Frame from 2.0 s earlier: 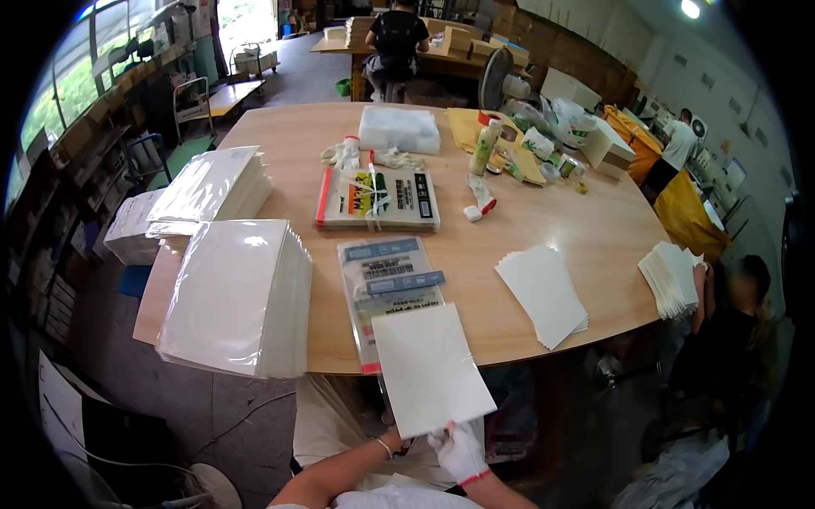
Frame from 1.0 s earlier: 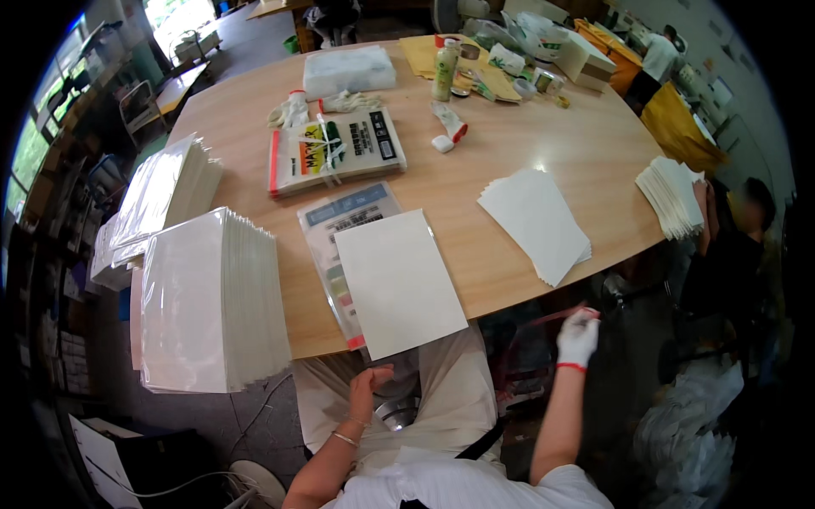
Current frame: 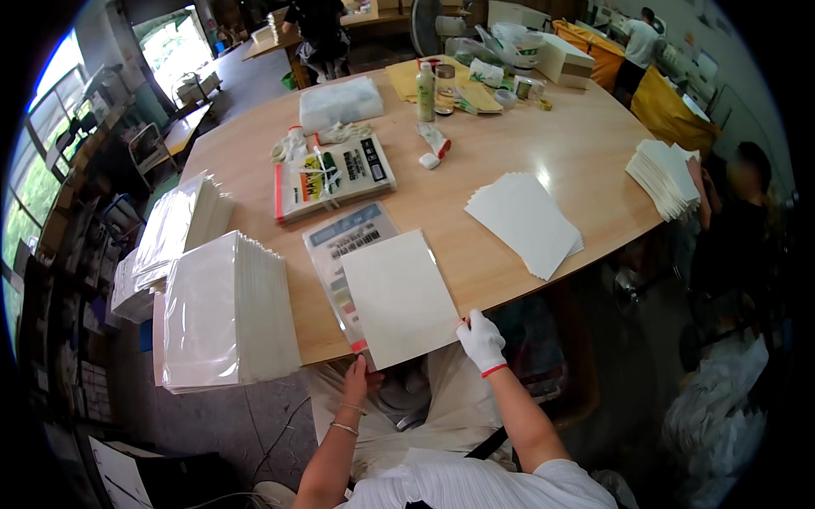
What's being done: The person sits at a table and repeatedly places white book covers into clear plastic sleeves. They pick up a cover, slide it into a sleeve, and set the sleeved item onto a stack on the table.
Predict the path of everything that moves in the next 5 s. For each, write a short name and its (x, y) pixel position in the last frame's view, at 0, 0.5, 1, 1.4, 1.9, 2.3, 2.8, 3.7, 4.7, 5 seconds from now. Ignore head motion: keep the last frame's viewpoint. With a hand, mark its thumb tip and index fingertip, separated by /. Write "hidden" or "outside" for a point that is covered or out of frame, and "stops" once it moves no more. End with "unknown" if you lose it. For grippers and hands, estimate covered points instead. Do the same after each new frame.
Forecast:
white book cover: (400, 296) (263, 286) (199, 314) stops
clear printed plastic sleeve: (400, 296) (263, 286) (199, 314) stops
white book cover: (525, 224) (525, 224) (525, 224) (525, 224) (522, 216) (491, 285) (437, 328) (410, 291) (412, 289) (405, 289)
clear printed plastic sleeve: (331, 261) (331, 261) (331, 261) (331, 261) (370, 267) (363, 272) (363, 261) (414, 293) (412, 289) (405, 289)
left hand: (365, 356)/(370, 360) (223, 370)/(222, 362) (159, 383)/(146, 371) (282, 395)/(280, 389) (365, 321)/(361, 306) (358, 302)/(355, 301) (355, 304)/(354, 305) (435, 369)/(435, 359) (384, 376)/(390, 373) (385, 369)/(386, 358)
right hand: (463, 322)/(472, 323) (339, 340)/(327, 322) (336, 326)/(331, 326) (564, 277)/(559, 278) (569, 233)/(567, 246) (554, 304)/(546, 290) (494, 361)/(488, 349) (438, 344)/(431, 342) (572, 349)/(574, 346) (481, 335)/(480, 326)

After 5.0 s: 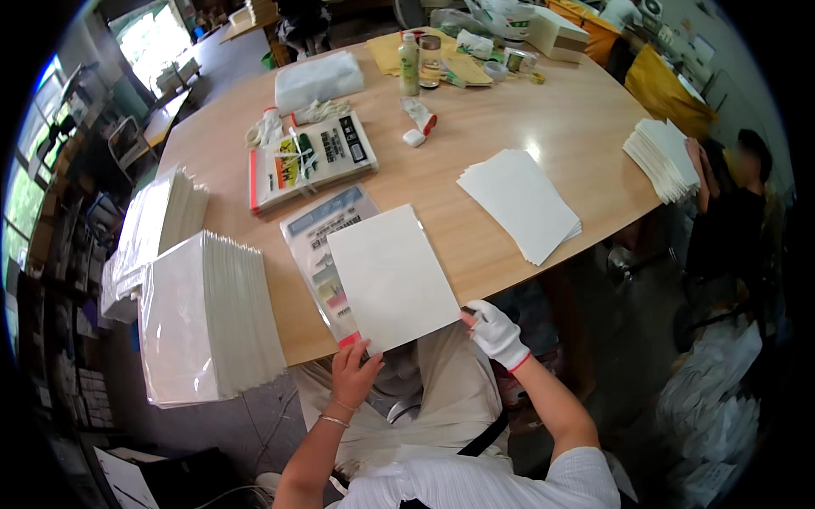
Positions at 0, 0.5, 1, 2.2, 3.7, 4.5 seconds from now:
white book cover: (392, 277) (396, 287) (286, 276) (177, 322) stops
clear printed plastic sleeve: (392, 277) (396, 287) (286, 276) (177, 322) stops
white book cover: (520, 204) (520, 204) (520, 204) (520, 204) (432, 321) (416, 322)
clear printed plastic sleeve: (316, 252) (316, 252) (316, 252) (316, 252) (342, 254) (352, 252)
left hand: (375, 365)/(375, 355) (363, 350)/(366, 356) (249, 377)/(241, 370) (324, 389)/(322, 385) (341, 299)/(339, 298) (397, 306)/(396, 297)
right hand: (475, 326)/(474, 317) (465, 311)/(473, 312) (367, 341)/(353, 325) (560, 253)/(555, 257) (491, 357)/(485, 348) (465, 369)/(462, 367)

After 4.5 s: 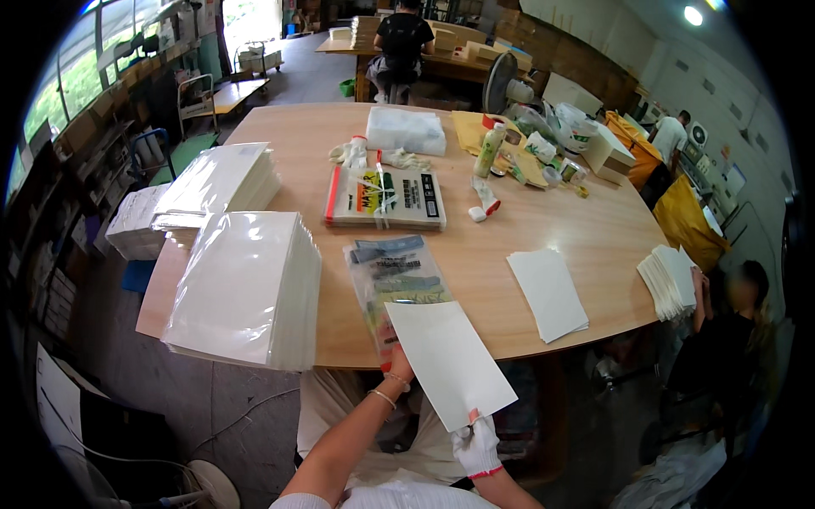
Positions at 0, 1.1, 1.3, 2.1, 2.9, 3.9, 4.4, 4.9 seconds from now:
white book cover: (448, 361) (426, 324) (426, 324) (426, 323) (422, 313) (419, 218) (230, 275) (236, 279)
clear printed plastic sleeve: (400, 290) (429, 327) (429, 329) (432, 324) (425, 315) (422, 219) (230, 276) (236, 279)
thin red peel-off strip: hidden (454, 391) (547, 370) hidden hidden hidden hidden hidden
left hand: (421, 349)/(421, 342) (381, 398)/(397, 399) (384, 394)/(403, 401) (394, 389)/(385, 381) (378, 356)/(375, 358) (377, 192)/(381, 176) (165, 319)/(166, 298) (166, 314)/(165, 294)
right hand: (476, 411)/(473, 408) (398, 410)/(399, 404) (564, 362)/(562, 362) (481, 372)/(481, 371) (476, 361)/(466, 368) (484, 294)/(460, 289) (278, 294)/(281, 286) (325, 318)/(316, 309)

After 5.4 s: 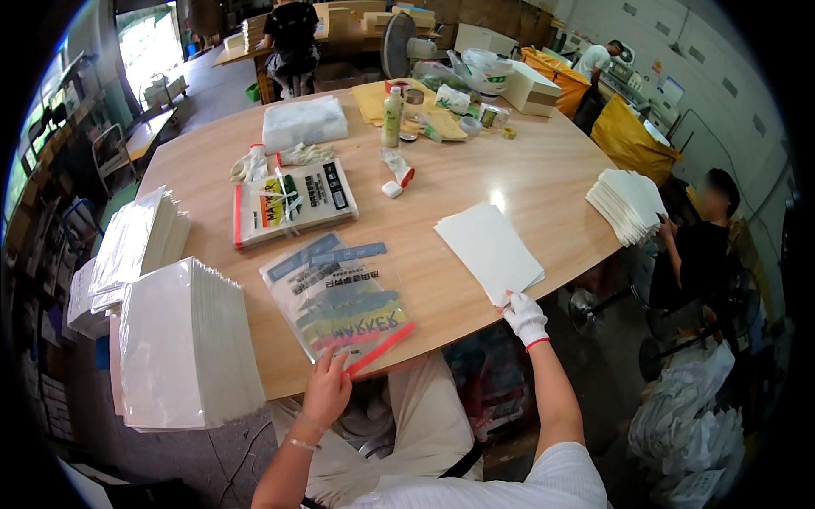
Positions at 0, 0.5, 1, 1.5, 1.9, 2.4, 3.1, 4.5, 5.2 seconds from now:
white book cover: (490, 252) (494, 247) (421, 405) (428, 380) (390, 377) (354, 326) (354, 326) (155, 345) (158, 348)
clear printed plastic sleeve: (350, 305) (353, 304) (347, 305) (347, 309) (360, 315) (355, 329) (356, 328) (156, 344) (158, 348)
left hand: (343, 374)/(345, 356) (346, 348)/(343, 343) (343, 346)/(342, 339) (352, 365)/(357, 363) (409, 397)/(409, 388) (352, 406)/(362, 401) (335, 418)/(329, 411) (124, 405)/(117, 387) (248, 435)/(247, 432)
right hand: (507, 306)/(511, 296) (529, 261)/(529, 268) (490, 403)/(478, 392) (479, 410)/(475, 404) (439, 412)/(436, 406) (385, 402)/(385, 400) (485, 395)/(484, 386) (204, 389)/(196, 379) (503, 305)/(510, 291)

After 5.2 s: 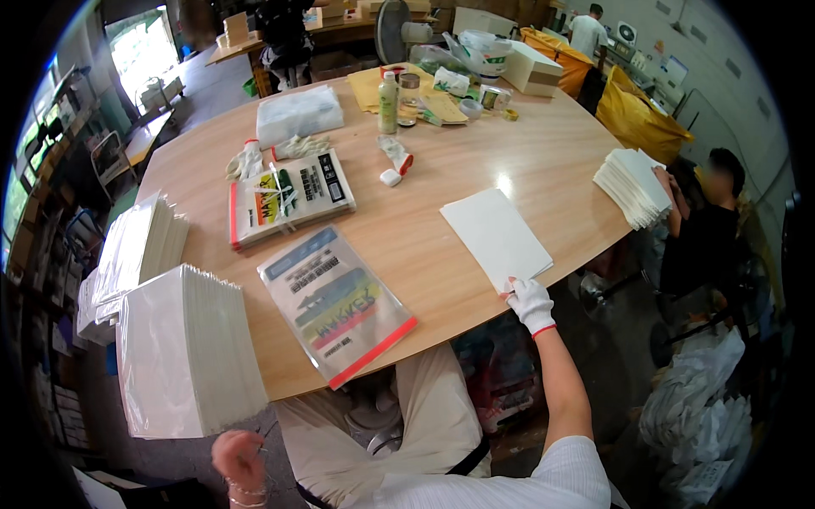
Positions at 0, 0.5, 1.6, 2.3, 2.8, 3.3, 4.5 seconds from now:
white book cover: (495, 238) (501, 232) (400, 364) (380, 341) (368, 315) (368, 315) (205, 342)
clear printed plastic sleeve: (336, 303) (335, 297) (317, 285) (391, 323) (376, 316) (371, 317) (207, 340)
left hand: (248, 441)/(247, 438) (337, 349)/(334, 340) (311, 334)/(306, 326) (416, 386)/(413, 376) (361, 396)/(376, 396) (352, 407)/(356, 400) (180, 424)/(174, 409)
right hand: (510, 294)/(517, 279) (540, 246)/(540, 252) (463, 384)/(458, 365) (429, 380)/(425, 377) (379, 401)/(379, 394) (531, 360)/(532, 358) (298, 388)/(286, 370)

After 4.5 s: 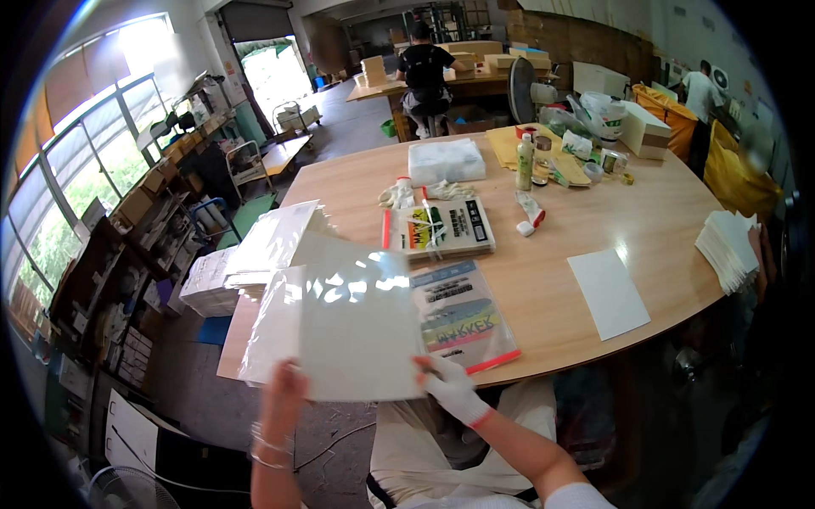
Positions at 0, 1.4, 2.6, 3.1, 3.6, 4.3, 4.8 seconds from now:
white book cover: (359, 318) (298, 320) stops
clear printed plastic sleeve: (359, 318) (298, 320) stops
white book cover: (607, 293) (626, 312) (511, 379) (488, 351) (483, 338) stops
clear printed plastic sleeve: (461, 318) (461, 315) (457, 311) (479, 328) (484, 345) stops
left hand: (305, 376)/(304, 362) (448, 355)/(447, 346) (483, 363)/(483, 358) (501, 415)/(501, 409) (456, 415)/(467, 417) (443, 419)/(439, 409) (442, 390)/(436, 393)
right hand: (424, 377)/(418, 362) (644, 346)/(647, 339) (548, 422)/(550, 413) (518, 403)/(515, 394) (475, 418)/(478, 414) (569, 415)/(571, 404) (532, 374)/(540, 378)

